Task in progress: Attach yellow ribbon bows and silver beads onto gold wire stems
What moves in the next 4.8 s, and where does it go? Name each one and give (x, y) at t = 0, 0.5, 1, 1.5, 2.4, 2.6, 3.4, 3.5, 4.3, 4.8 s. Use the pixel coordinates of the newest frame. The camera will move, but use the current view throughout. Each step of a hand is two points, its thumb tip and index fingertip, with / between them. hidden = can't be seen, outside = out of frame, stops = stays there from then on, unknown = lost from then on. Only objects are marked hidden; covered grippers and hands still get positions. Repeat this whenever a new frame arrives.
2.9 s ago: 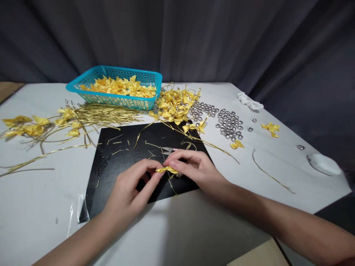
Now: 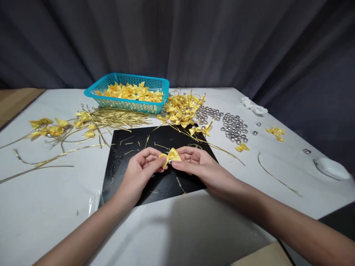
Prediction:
yellow ribbon bow with silver bead: (170, 157) (172, 160) (172, 160) (169, 158) (172, 160) (173, 162) (171, 162) (170, 159) (170, 167) (164, 173)
left hand: (170, 158)/(164, 159) (174, 158)/(170, 163) (171, 157)/(172, 161) (166, 157)/(166, 157) (174, 164)/(166, 157) (175, 164)/(166, 158) (170, 159)/(165, 158) (168, 157)/(163, 156) (170, 164)/(167, 157) (165, 165)/(161, 164)
right hand: (170, 164)/(172, 154) (167, 172)/(173, 163) (168, 172)/(171, 165) (171, 167)/(171, 156) (166, 171)/(175, 164) (168, 170)/(173, 170) (170, 168)/(176, 167) (171, 168)/(174, 159) (180, 173)/(176, 169) (179, 185)/(177, 179)

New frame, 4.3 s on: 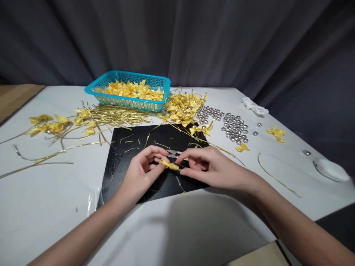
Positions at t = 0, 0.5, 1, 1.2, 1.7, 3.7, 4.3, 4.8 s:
yellow ribbon bow with silver bead: (170, 166) (164, 172) (164, 172) (164, 172) (166, 171) stops
thin gold thread: hidden (173, 178) (173, 178) (174, 176) (176, 170) stops
left hand: (171, 162)/(168, 156) (165, 163)/(161, 162) (151, 170)/(161, 162) (159, 171)/(163, 166) (161, 170)/(162, 168) (120, 125)/(129, 121) (118, 109)/(118, 112) (176, 142)/(177, 146)
right hand: (180, 172)/(176, 168) (179, 183)/(176, 178) (183, 167)/(181, 168) (179, 169)/(177, 167) (181, 171)/(181, 176) (183, 172)/(175, 171) unknown

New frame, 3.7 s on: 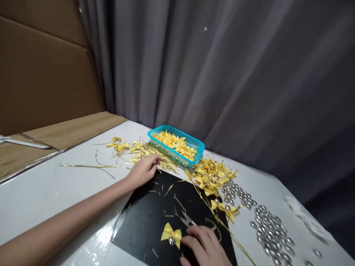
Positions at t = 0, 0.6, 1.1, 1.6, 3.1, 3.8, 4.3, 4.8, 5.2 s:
gold wire strip: hidden hidden (201, 209) (205, 228) (187, 224) (197, 258) outside (193, 265) (189, 262)
left hand: (157, 165)/(163, 165) (160, 152)/(158, 153) (196, 211)/(194, 215) (198, 232)/(197, 237) (183, 206)/(186, 211) (195, 249)/outside (197, 256)/outside (196, 261)/outside (196, 257)/(188, 262)

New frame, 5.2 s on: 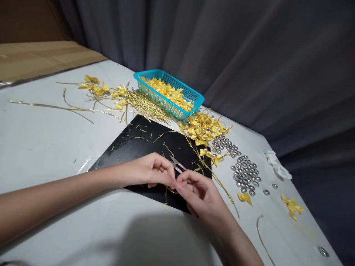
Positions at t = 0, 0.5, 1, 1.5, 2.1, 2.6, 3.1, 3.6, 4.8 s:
yellow ribbon bow with silver bead: hidden (160, 173) (160, 174) (170, 182) (171, 185) (168, 189) (168, 192) (171, 187) (172, 157)
gold wire strip: (172, 189) (175, 183) (171, 190) (162, 194) (166, 194) hidden hidden hidden (166, 169)
left hand: (180, 186)/(172, 190) (163, 170)/(163, 164) (161, 172)/(163, 171) (174, 179)/(176, 177) (173, 191)/(178, 188) (171, 197)/(175, 192) (176, 194)/(178, 191) (172, 188)/(178, 184) (173, 157)/(174, 153)
right hand: (173, 183)/(177, 189) (180, 183)/(185, 193) (176, 193)/(181, 205) (168, 201)/(171, 212) (173, 186)/(176, 196) (171, 189)/(175, 199) (172, 189)/(179, 198) (176, 186)/(178, 195) (185, 179)/(180, 190)

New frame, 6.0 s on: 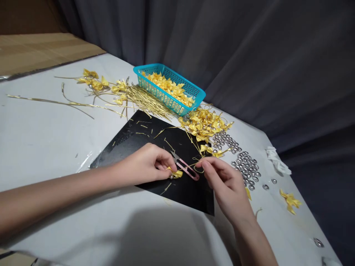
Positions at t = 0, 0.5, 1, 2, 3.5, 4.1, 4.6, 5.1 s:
yellow ribbon bow with silver bead: (175, 174) (173, 151) (172, 145) (171, 148) (180, 166) stops
gold wire strip: (168, 169) (165, 162) (164, 157) (162, 160) (172, 179) stops
thin gold thread: (193, 165) (174, 168) (181, 162) (178, 172) (188, 172) (189, 174) stops
left hand: (171, 175)/(177, 177) (174, 151)/(173, 147) (170, 146)/(171, 142) (167, 147)/(169, 143) (177, 164)/(179, 164) stops
right hand: (200, 160)/(196, 168) (178, 182)/(165, 183) (192, 175)/(185, 178) (181, 192)/(177, 197) (195, 176)/(191, 182) (196, 178)/(192, 185) stops

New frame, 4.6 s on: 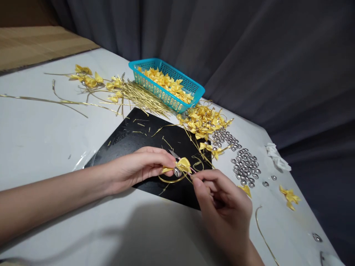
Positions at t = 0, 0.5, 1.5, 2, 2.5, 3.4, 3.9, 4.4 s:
yellow ribbon bow with silver bead: (179, 167) (178, 167) (177, 175) (179, 170) (181, 169) (180, 168) (177, 175) (177, 177)
left hand: (175, 165)/(176, 165) (175, 164)/(176, 164) (179, 170)/(175, 170) (181, 166)/(174, 166) (184, 169)/(172, 165) (185, 164)/(171, 164) (181, 181)/(169, 168) (181, 185)/(169, 170)
right hand: (197, 179)/(192, 188) (196, 177)/(192, 187) (191, 178)/(185, 182) (189, 173)/(186, 174) (188, 170)/(185, 175) (183, 173)/(181, 177) (187, 172)/(188, 176) (185, 174)/(186, 179)

